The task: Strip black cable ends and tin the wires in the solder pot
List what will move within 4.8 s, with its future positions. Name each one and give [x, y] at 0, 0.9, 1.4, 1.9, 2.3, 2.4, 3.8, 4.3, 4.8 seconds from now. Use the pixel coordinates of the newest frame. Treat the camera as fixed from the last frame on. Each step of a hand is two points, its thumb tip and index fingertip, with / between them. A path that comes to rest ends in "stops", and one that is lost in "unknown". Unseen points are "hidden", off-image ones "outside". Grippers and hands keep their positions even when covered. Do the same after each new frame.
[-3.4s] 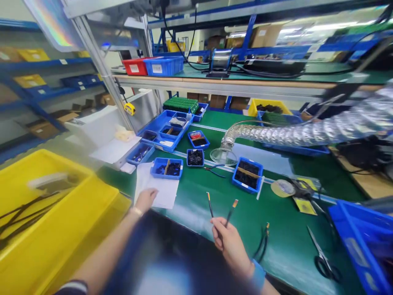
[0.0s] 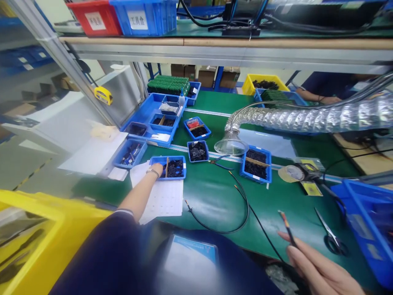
black cable with stripped ends: [241, 225] [241, 225] [241, 225] [241, 225] [241, 225] [241, 225] [211, 229] [114, 289] [34, 257]
black cable with stripped ends: [273, 244] [272, 232] [296, 243] [284, 239] [274, 236] [274, 236] [204, 243] hidden outside
small black cable grommet: hidden [233, 211] [231, 216] [238, 229] [241, 238] [243, 240] hidden hidden hidden
left hand: [167, 166]/[166, 164] [231, 216]/[233, 205] [230, 223]/[234, 213] [237, 235]/[242, 226] [242, 243]/[245, 240] [243, 244]/[246, 241] [204, 237]/[197, 212] unknown
right hand: [289, 256]/[282, 237] [257, 240]/[243, 234] [259, 244]/[248, 236] [259, 250]/[248, 241] [256, 247]/[244, 248] [254, 246]/[243, 249] [199, 200]/[199, 202] unknown

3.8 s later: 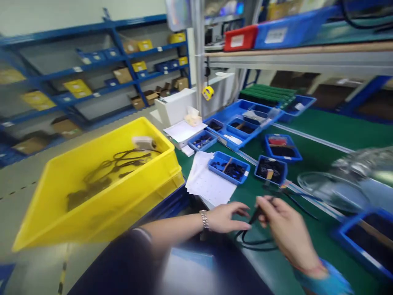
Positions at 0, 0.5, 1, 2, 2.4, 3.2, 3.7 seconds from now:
black cable with stripped ends: [252, 246] [216, 177] [153, 163] [94, 114] [116, 144] hidden hidden
black cable with stripped ends: [247, 238] [201, 186] [139, 159] [73, 112] [114, 143] hidden hidden
left hand: [250, 233]/[250, 212] [120, 174]/[142, 170] [109, 178]/[112, 182] [35, 123]/[44, 127] [93, 153]/[99, 152] unknown

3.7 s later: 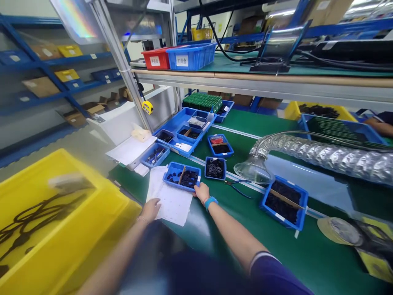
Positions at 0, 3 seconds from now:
single printed paper sheet: [173, 199] outside
left hand: [160, 206]/[160, 203] [68, 223]/[64, 208]

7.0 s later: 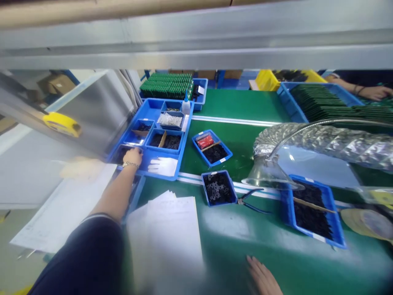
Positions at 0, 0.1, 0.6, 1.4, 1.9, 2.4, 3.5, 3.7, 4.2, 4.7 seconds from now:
stack of printed forms: [166, 242] [166, 242] [167, 246] [199, 282] outside outside [228, 289] [228, 288] outside outside
left hand: [143, 154]/[141, 153] [147, 154]/[143, 151] [152, 235]/[137, 228] outside/[154, 279] outside outside outside outside outside outside

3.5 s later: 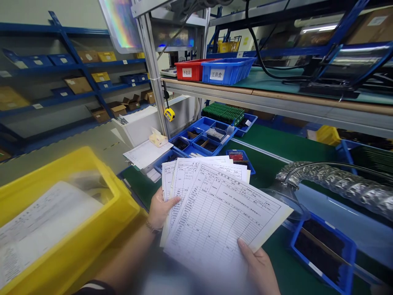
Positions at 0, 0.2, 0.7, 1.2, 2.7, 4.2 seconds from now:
stack of printed forms: [218, 217] [218, 217] [214, 220] [211, 222] [234, 222] [214, 221]
left hand: [179, 198]/[174, 185] [180, 198]/[175, 185] [179, 201]/[177, 186] [179, 199]/[180, 193] [171, 194]/[178, 189] [177, 195]/[180, 189]
right hand: [241, 238]/[236, 229] [241, 238]/[236, 229] [241, 243]/[234, 233] [242, 243]/[235, 233] [267, 249]/[262, 234] [255, 252]/[247, 238]

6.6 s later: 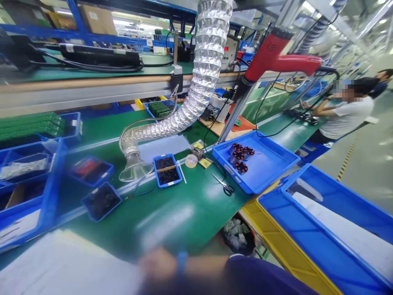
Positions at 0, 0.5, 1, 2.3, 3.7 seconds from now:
stack of printed forms: [68, 269] [71, 284] outside [81, 288] [81, 288]
small blue divided tray full of black parts: [166, 170] [167, 169] [174, 178] outside outside
right hand: [144, 266]/[140, 269] [158, 191]/[159, 188] [168, 195]/[172, 192] [8, 234]/[15, 226] [78, 231]/[80, 227]

